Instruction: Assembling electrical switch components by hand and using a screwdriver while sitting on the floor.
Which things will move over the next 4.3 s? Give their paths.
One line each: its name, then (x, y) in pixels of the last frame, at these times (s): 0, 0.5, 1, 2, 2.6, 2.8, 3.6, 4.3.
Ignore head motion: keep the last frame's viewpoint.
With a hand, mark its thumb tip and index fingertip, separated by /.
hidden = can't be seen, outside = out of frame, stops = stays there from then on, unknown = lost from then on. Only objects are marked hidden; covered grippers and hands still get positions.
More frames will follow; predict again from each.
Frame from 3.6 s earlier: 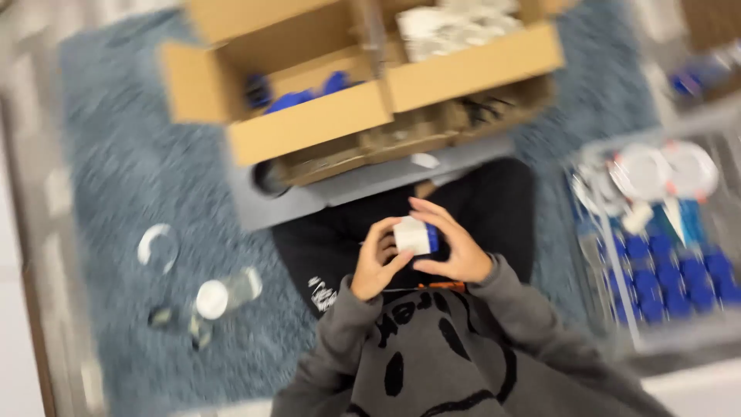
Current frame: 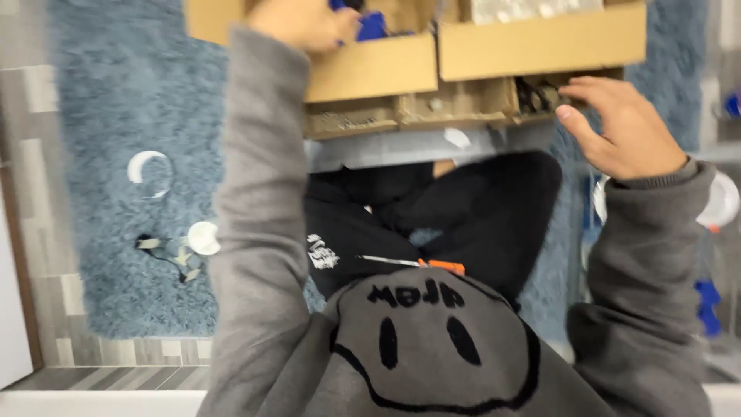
blue socket cover with black core: (345, 9) (411, 192) (409, 170) (406, 162) (400, 155) (400, 155) (405, 156) (408, 159)
black rubber gasket: hidden hidden hidden hidden (408, 177) (407, 175) (407, 156) (409, 160)
left hand: (358, 18)/(329, 10) (410, 213)/(418, 177) (409, 186)/(413, 158) (409, 177)/(401, 150) (399, 181)/(402, 174) (392, 177)/(399, 176) (395, 167)/(402, 167) (396, 169)/(400, 170)
right hand: (560, 111)/(559, 98) (521, 94)/(552, 122) (538, 96)/(529, 98) unknown

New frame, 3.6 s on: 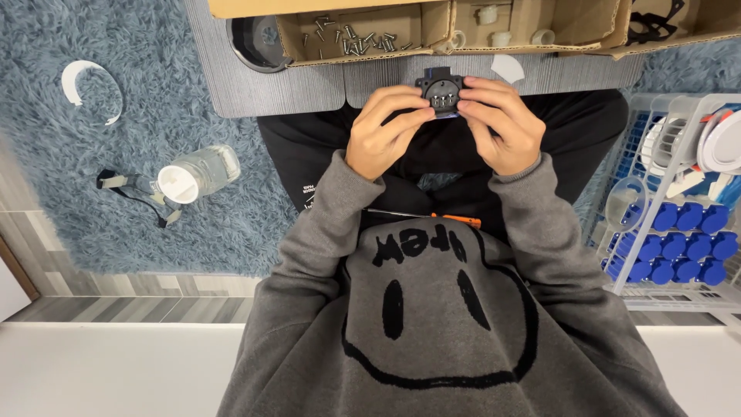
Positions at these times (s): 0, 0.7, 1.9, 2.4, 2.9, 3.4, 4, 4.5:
blue socket cover with black core: (441, 95) (443, 99) (436, 96) (435, 98) (422, 98) (405, 136) (375, 191) (397, 198)
black rubber gasket: (441, 93) (443, 96) (436, 95) (434, 96) (423, 94) (408, 131) (380, 185) hidden
white socket housing: hidden hidden hidden hidden hidden outside (440, 172) (432, 195)
left hand: (424, 108)/(433, 111) (424, 111)/(430, 113) (444, 121)/(425, 70) (439, 117)/(424, 62) (436, 119)/(423, 62) (426, 153)/(405, 108) (393, 193)/(378, 156) (404, 197)/(417, 171)
right hand: (461, 101)/(457, 103) (461, 111)/(456, 112) (459, 117)/(451, 114) outside/(555, 20) outside outside (444, 173)/(462, 121) (428, 194)/(438, 147)

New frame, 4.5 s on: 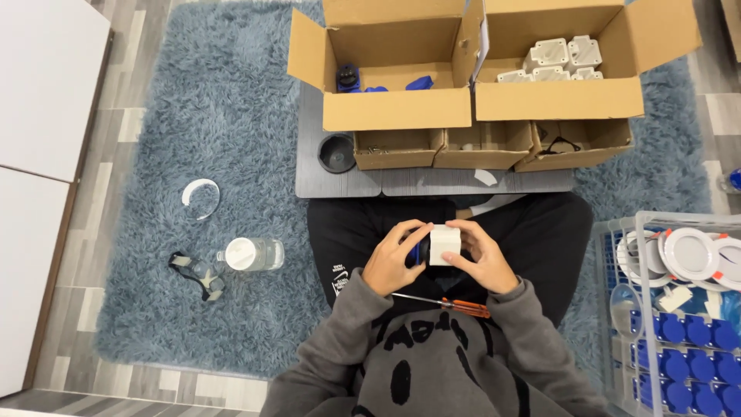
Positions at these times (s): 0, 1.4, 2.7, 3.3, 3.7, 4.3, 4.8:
blue socket cover with black core: (418, 248) (447, 238) (422, 242) (423, 241) (419, 239) (421, 242) (431, 250)
white socket housing: (445, 246) (468, 244) (431, 233) (432, 233) (429, 231) (431, 232) (438, 237)
small white threaded plug: hidden hidden hidden (480, 134) (478, 191) (453, 235) (458, 246)
left hand: (423, 258)/(433, 225) (453, 258)/(447, 224) (436, 245)/(427, 224) (438, 243)/(428, 222) (435, 239)/(428, 221) (434, 242)/(428, 222) (449, 259)/(435, 228)
right hand: (442, 258)/(447, 222) (462, 263)/(472, 228) (456, 134)/(478, 150) (472, 143)/(470, 140) (475, 196)/(473, 186) (455, 241)/(453, 233) (460, 249)/(460, 242)

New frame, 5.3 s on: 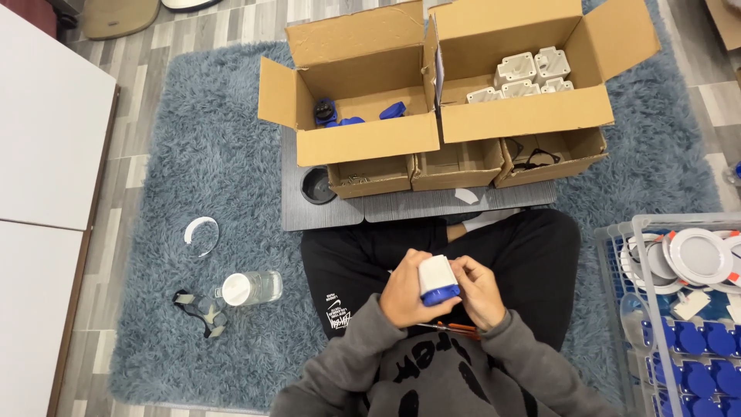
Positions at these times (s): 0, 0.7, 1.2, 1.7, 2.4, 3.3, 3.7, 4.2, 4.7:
blue socket cover with black core: (440, 294) (433, 292) (428, 270) (419, 218) (417, 207) (428, 207) (414, 205) stops
white socket housing: (437, 273) (431, 272) (430, 253) (416, 222) (416, 211) (423, 210) (413, 209) stops
orange-handled screwdriver: (449, 328) (449, 328) (449, 328) (442, 326) (488, 205) (400, 158) (440, 162) (478, 217) (494, 233)
small metal screw: hidden hidden hidden hidden hidden hidden (356, 162) (377, 219) (387, 237)
left hand: (456, 299)/(430, 258) (450, 303)/(425, 259) (446, 276)/(427, 244) (434, 235)/(413, 204) (429, 223)/(403, 196) (436, 224)/(412, 196) (424, 222)/(394, 190) (377, 225)/(380, 212) (390, 241)/(390, 232)
right hand: (454, 261)/(450, 275) (458, 278)/(443, 277) (455, 280)/(449, 295) (452, 332)/(446, 322) (522, 209)/(547, 201) (414, 162)/(424, 150) (462, 162)/(488, 153) (521, 217)/(543, 201) (540, 234)/(559, 211)

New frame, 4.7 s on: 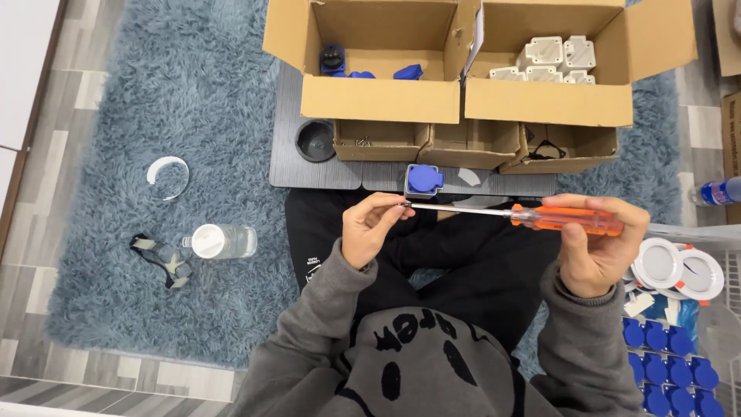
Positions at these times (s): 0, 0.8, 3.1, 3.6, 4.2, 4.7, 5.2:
orange-handled screwdriver: (521, 215) (535, 169) (469, 119) (471, 116) (473, 112) (470, 103) (470, 104)
small metal screw: (404, 205) (439, 205) (445, 162) hidden hidden hidden hidden
left hand: (402, 209)/(404, 200) (441, 224)/(438, 205) (443, 189)/(431, 170) stops
right hand: (573, 223)/(596, 203) (559, 170)/(622, 125) (421, 120)/(478, 115) unknown

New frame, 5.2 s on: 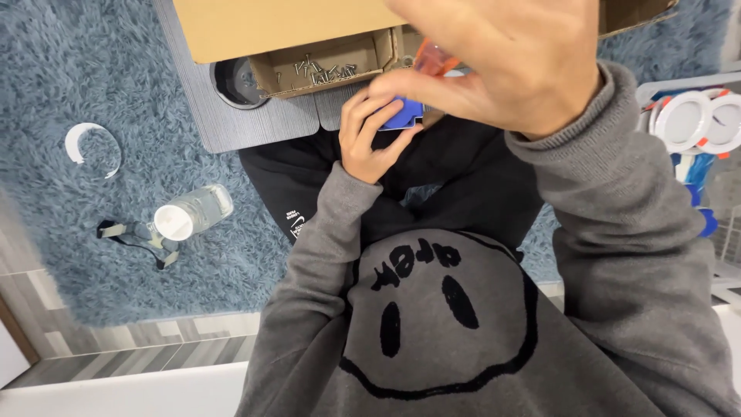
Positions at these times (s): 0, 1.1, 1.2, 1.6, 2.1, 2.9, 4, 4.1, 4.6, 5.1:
blue socket cover with black core: (402, 112) (400, 108) (402, 110) (406, 110) (401, 115) (395, 117) (392, 106) (392, 106) (393, 108) (386, 119)
white socket housing: hidden hidden hidden hidden (399, 123) hidden hidden hidden hidden (376, 123)
orange-handled screwdriver: (431, 61) (428, 73) (431, 65) (432, 63) (438, 81) (434, 101) (486, 75) (520, 73) (360, 52) (394, 84)
left hand: (420, 122)/(397, 104) (416, 124)/(391, 110) (419, 123)/(397, 105) (423, 122)/(402, 103) (419, 127)/(398, 106) (417, 128)/(397, 105) (419, 121)/(396, 102) (421, 123)/(397, 104) (416, 124)/(398, 106) (395, 161)/(368, 141)
right hand: (365, 81)/outside (366, 97)/(379, 9) (425, 80)/(377, 9) (407, 83)/(401, 22) (413, 82)/(398, 8) (436, 102)/(407, 43) (508, 78)/(535, 32) (558, 80)/(575, 53) (375, 62)/(391, 39) (417, 91)/(448, 82)

